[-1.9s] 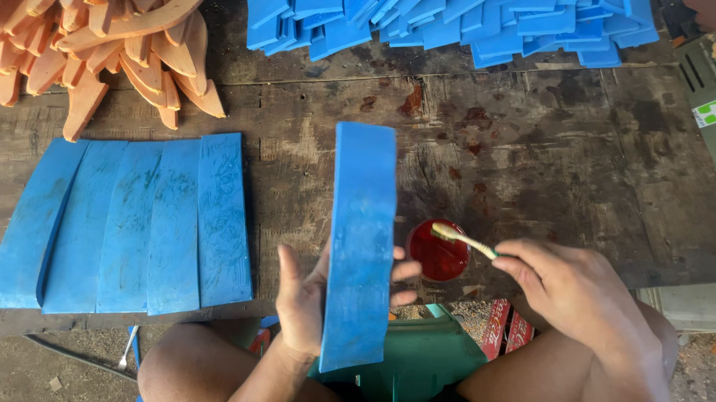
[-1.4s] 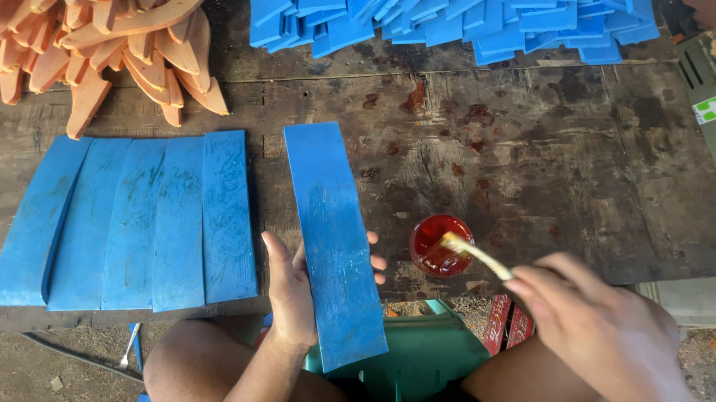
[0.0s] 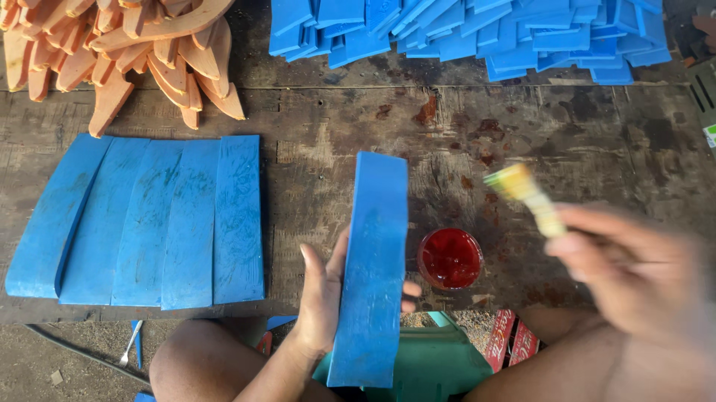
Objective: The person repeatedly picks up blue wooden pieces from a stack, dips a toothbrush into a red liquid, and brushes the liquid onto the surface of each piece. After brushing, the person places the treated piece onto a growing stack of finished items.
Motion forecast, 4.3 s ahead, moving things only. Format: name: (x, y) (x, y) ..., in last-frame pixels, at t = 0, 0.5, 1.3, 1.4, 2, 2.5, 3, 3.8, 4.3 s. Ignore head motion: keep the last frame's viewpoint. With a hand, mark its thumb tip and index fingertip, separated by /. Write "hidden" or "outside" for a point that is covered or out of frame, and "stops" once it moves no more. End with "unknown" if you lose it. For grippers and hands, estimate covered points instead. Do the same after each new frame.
cream and green toothbrush: (541, 210) (457, 218) (453, 275) (452, 267) (486, 215) (467, 237) (452, 238) (460, 244) (435, 265)
long blue strip: (373, 268) (403, 288) (417, 303) (413, 304) (420, 309) (412, 297) (405, 288) (396, 296) (392, 296)
left hand: (298, 245)/(372, 218) (332, 271)/(397, 232) (340, 276)/(416, 251) (347, 288)/(414, 243) (372, 307)/(421, 252) (362, 300)/(407, 240) (354, 305)/(401, 238) (322, 274)/(401, 243) (320, 268)/(399, 238)
right hand: (574, 254)/(562, 234) (471, 244)/(465, 225) (481, 288)/(467, 267) (483, 277)/(469, 257) (505, 244)/(498, 220) (487, 255)/(484, 225) (472, 260)/(471, 231) (480, 274)/(470, 256) (463, 281)/(453, 262)

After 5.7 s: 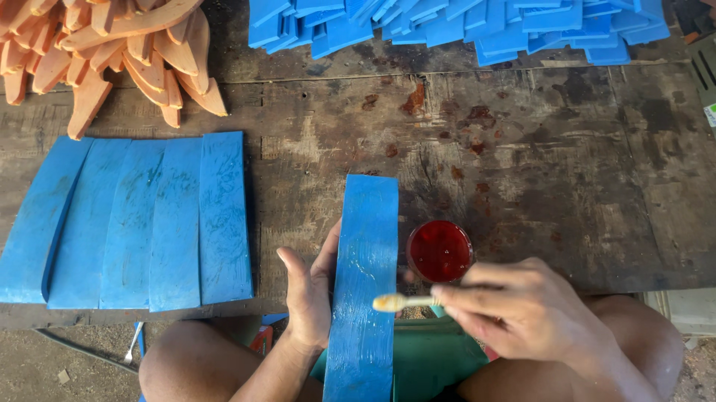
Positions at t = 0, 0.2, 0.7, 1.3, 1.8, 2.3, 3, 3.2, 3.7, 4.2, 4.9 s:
cream and green toothbrush: (421, 301) (422, 259) (407, 298) (414, 262) (421, 290) (385, 310) (463, 191) (446, 238) (393, 306) (367, 181) (327, 195)
long blue strip: (365, 293) (370, 294) (366, 298) (366, 296) (359, 293) (360, 294) (377, 302) (356, 288) (207, 267) (257, 253) (286, 245)
left hand: (273, 252)/(355, 213) (282, 254)/(361, 218) (283, 251)/(374, 237) (284, 245)/(379, 239) (280, 239)/(368, 237) (284, 241)/(370, 238) (302, 255)/(397, 250) (274, 243)/(369, 236) (128, 291)/(194, 222) (234, 296)/(239, 251) (277, 355)/(253, 341)
right hand: (449, 302)/(431, 287) (445, 281)/(428, 259) (431, 298)/(413, 281) (431, 291)/(416, 278) (446, 297)/(429, 282) (417, 313)/(401, 299) (469, 225)/(467, 197) (433, 271)/(429, 242) (348, 339)/(366, 305) (333, 215)/(362, 192) (300, 230)/(324, 204)

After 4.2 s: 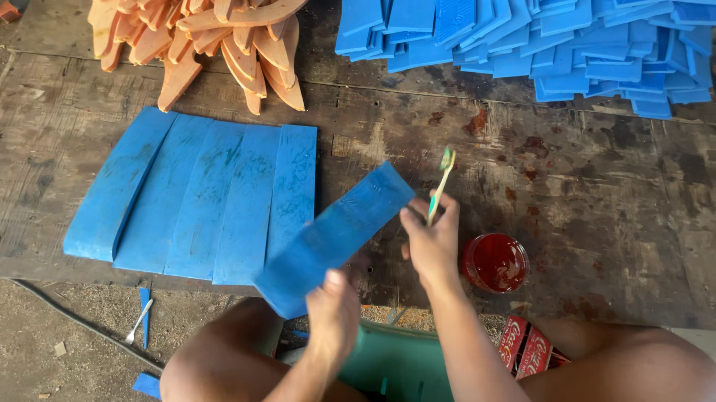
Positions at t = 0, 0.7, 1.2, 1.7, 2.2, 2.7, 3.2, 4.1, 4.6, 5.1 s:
cream and green toothbrush: (440, 188) (397, 195) (380, 178) (367, 159) (371, 178) (356, 199) (347, 191) (274, 171) (267, 167) (285, 142)
long blue strip: (336, 238) (353, 237) (341, 228) (334, 209) (339, 201) (328, 204) (321, 203) (249, 187) (250, 191) (258, 189)
row of overlapping blue strips: (201, 198) (201, 198) (201, 198) (201, 198) (201, 198) (201, 198) (201, 198) (109, 183) (126, 183) (135, 195)
left hand: (334, 270)/(321, 233) (334, 340)/(311, 323) (340, 331)/(311, 319) (327, 291)/(306, 298) (351, 297)/(328, 292) (359, 309)/(331, 307) (336, 302)/(306, 304) (254, 318)/(237, 309) outside (0, 169)/outside
right hand: (405, 214)/(429, 197) (370, 224)/(389, 204) (356, 205)/(377, 188) (345, 184)/(358, 174) (350, 206)/(364, 203) (343, 225)/(352, 218) (331, 219)/(340, 204) (263, 204)/(276, 189) (250, 198)/(269, 173) (253, 172)/(289, 153)

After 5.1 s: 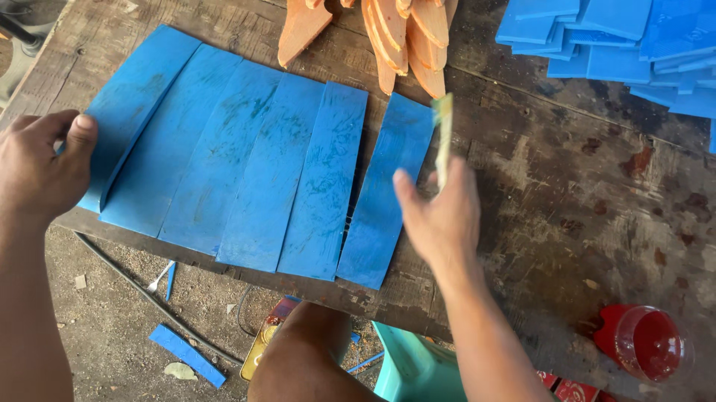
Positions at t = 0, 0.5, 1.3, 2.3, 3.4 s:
cream and green toothbrush: (443, 145) (424, 90) (383, 179) (340, 171) (378, 108)
long blue strip: (387, 192) (377, 210) (345, 202) (293, 191) (304, 191)
row of overlapping blue strips: (224, 159) (222, 159) (200, 151) (138, 139) (143, 140)
left hand: (101, 106)/(79, 105) (99, 107)/(75, 102) (76, 89)/(47, 93) outside (253, 302)/(223, 270)
right hand: (396, 174)/(438, 157) (405, 122)/(430, 108) (354, 219)/(375, 190) (317, 206)/(329, 177) (358, 145)/(366, 134)

